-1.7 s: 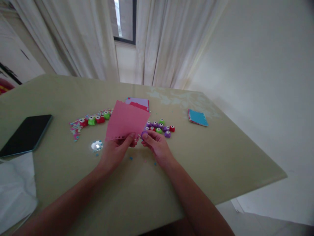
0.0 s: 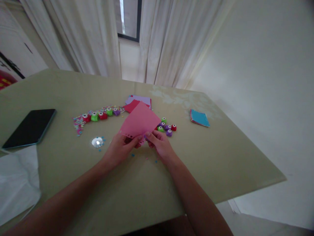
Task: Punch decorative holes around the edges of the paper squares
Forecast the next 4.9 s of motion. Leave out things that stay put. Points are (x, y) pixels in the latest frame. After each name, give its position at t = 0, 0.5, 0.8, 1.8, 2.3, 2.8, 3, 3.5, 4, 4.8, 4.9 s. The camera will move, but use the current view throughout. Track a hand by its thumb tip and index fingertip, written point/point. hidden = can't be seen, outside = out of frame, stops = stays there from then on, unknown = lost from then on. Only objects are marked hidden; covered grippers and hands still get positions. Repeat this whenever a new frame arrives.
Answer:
pink paper square: (140, 121) (141, 121) (140, 122) (134, 117) (135, 115) (136, 114) (135, 116) (131, 119) (137, 121) stops
red craft punch: (103, 115) (103, 115) (103, 115) (103, 115) (113, 120) (127, 127) (151, 126) (148, 130) (147, 131) stops
left hand: (143, 136)/(141, 142) (143, 137)/(142, 142) (144, 137)/(142, 142) (142, 128)/(141, 134) unknown
right hand: (145, 132)/(147, 139) (145, 132)/(147, 140) (144, 134)/(146, 140) (130, 132)/(128, 131) (96, 116)/(94, 116) (120, 134)/(121, 124) (144, 129)/(153, 125) (138, 133)/(143, 130) (139, 133)/(143, 132) (143, 130)/(147, 137) (144, 129)/(146, 136)

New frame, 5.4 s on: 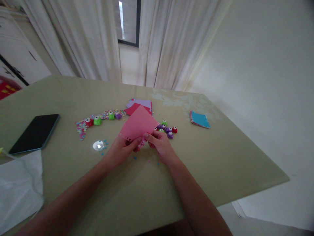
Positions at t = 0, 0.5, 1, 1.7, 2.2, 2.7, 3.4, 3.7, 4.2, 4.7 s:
pink paper square: (139, 124) (139, 125) (134, 123) (124, 119) (129, 121) (128, 121) (126, 120) (130, 122) (137, 127) (137, 123)
red craft punch: (147, 136) (147, 136) (153, 133) (146, 135) (142, 136) stops
green craft punch: (98, 121) (98, 121) (98, 121) (98, 121) (102, 129) (108, 144) (145, 134) (146, 133) (147, 133) (146, 136)
left hand: (142, 138)/(139, 145) (143, 139)/(140, 146) (141, 136)/(138, 144) (131, 129)/(133, 137) (134, 130)/(130, 138) unknown
right hand: (143, 133)/(147, 140) (143, 133)/(147, 141) (152, 127)/(152, 129) (133, 136)/(131, 131) (92, 122)/(92, 122) (106, 151)/(101, 140) (148, 129)/(144, 129) (146, 132)/(146, 129) (148, 130)/(148, 131) (146, 132)/(146, 137)

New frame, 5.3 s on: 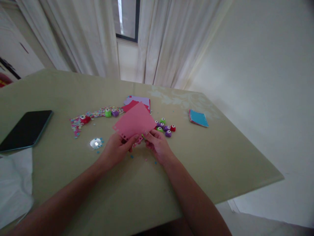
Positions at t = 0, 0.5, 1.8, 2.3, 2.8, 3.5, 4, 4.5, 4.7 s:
pink paper square: (136, 121) (127, 117) (128, 118) (129, 118) (128, 121) (129, 123) (133, 126) stops
red craft punch: (85, 119) (85, 119) hidden (148, 134) stops
left hand: (138, 136)/(134, 144) (134, 131)/(131, 138) (133, 128)/(128, 137) (134, 128)/(134, 137) (139, 136)/(134, 145) (140, 136)/(137, 141) (143, 138)/(140, 138) (142, 139)/(141, 137) (143, 139)/(141, 140)
right hand: (142, 132)/(145, 137) (143, 130)/(146, 130) (79, 122)/(79, 124) (143, 137)/(146, 129) (141, 139)/(150, 134) (141, 139)/(152, 133) (149, 134)/(153, 129) (147, 136)/(147, 135) (147, 135)/(148, 135)

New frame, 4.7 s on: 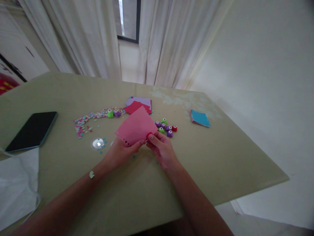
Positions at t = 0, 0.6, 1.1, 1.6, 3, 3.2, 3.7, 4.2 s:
pink paper square: (137, 127) (138, 127) (138, 128) (137, 127) (127, 115) (124, 115) (134, 138) (127, 118)
red craft punch: (150, 136) (149, 138) (149, 138) (151, 137) hidden (150, 144) stops
left hand: (145, 140)/(143, 140) (144, 139)/(144, 136) (145, 140)/(144, 137) (146, 139)/(145, 137) (133, 126)/(133, 132) (129, 126)/(131, 130) (126, 136)/(133, 143) (126, 129)/(128, 140)
right hand: (149, 135)/(149, 135) (148, 135)/(148, 136) (146, 137)/(147, 135) (151, 133)/(150, 135) (135, 141)/(127, 138) (140, 129)/(133, 127) (126, 113)/(127, 113) (130, 114)/(128, 114)

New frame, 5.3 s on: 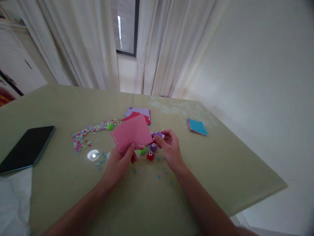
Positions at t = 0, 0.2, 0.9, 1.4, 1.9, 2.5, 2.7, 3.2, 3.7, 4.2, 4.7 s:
pink paper square: (132, 134) (131, 134) (124, 131) (124, 131) (132, 134) (134, 135) (131, 134) (133, 137) stops
purple craft punch: (159, 136) (154, 142) (156, 147) (151, 146) (149, 149) (149, 150) (149, 149) (150, 150) (150, 151) (150, 151) (151, 147)
left hand: (137, 144)/(137, 158) (140, 146)/(138, 154) (134, 143)/(134, 144) (133, 142)/(132, 144) (139, 147)/(138, 154) (138, 149)/(137, 156) (137, 147)/(136, 155) (139, 150)/(137, 158) (139, 149)/(137, 158) (139, 149)/(137, 157) (141, 151)/(140, 157)
right hand: (154, 135)/(159, 134) (146, 146)/(150, 140) (146, 145)/(145, 144) (147, 146)/(144, 141) (143, 151)/(143, 150) (141, 156)/(141, 151) (141, 154)/(144, 151) (143, 155)/(142, 152) (143, 154)/(142, 153) (142, 156)/(141, 154) (146, 148)/(145, 151)

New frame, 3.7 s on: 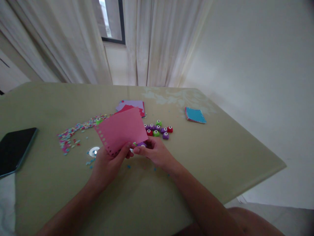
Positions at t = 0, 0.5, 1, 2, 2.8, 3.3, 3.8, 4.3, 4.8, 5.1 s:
pink paper square: (122, 130) (122, 131) (123, 132) (127, 135) (122, 130) (124, 128) (129, 125) (125, 129) (118, 126) (114, 127)
purple craft punch: (141, 145) (142, 145) (142, 141) (141, 146) (154, 130) (157, 142) (157, 142) (157, 142) hidden hidden
green craft punch: (99, 121) (99, 121) (99, 121) (99, 121) (99, 121) (99, 121) (110, 116) (126, 109) (146, 136) (144, 138)
left hand: (130, 144)/(129, 153) (130, 144)/(129, 152) (133, 146)/(133, 152) (137, 148)/(136, 153) (132, 143)/(133, 150) (130, 140)/(132, 148) (128, 137)/(128, 134) (128, 135)/(130, 135) (124, 136)/(126, 143) (121, 138)/(125, 144)
right hand: (132, 150)/(133, 148) (131, 151)/(132, 149) (136, 142)/(137, 145) (137, 141)/(138, 150) (151, 131)/(152, 130) (152, 130)/(155, 131) (93, 121)/(95, 123) (119, 115)/(120, 104) (147, 134)/(148, 132) (142, 140)/(143, 135)

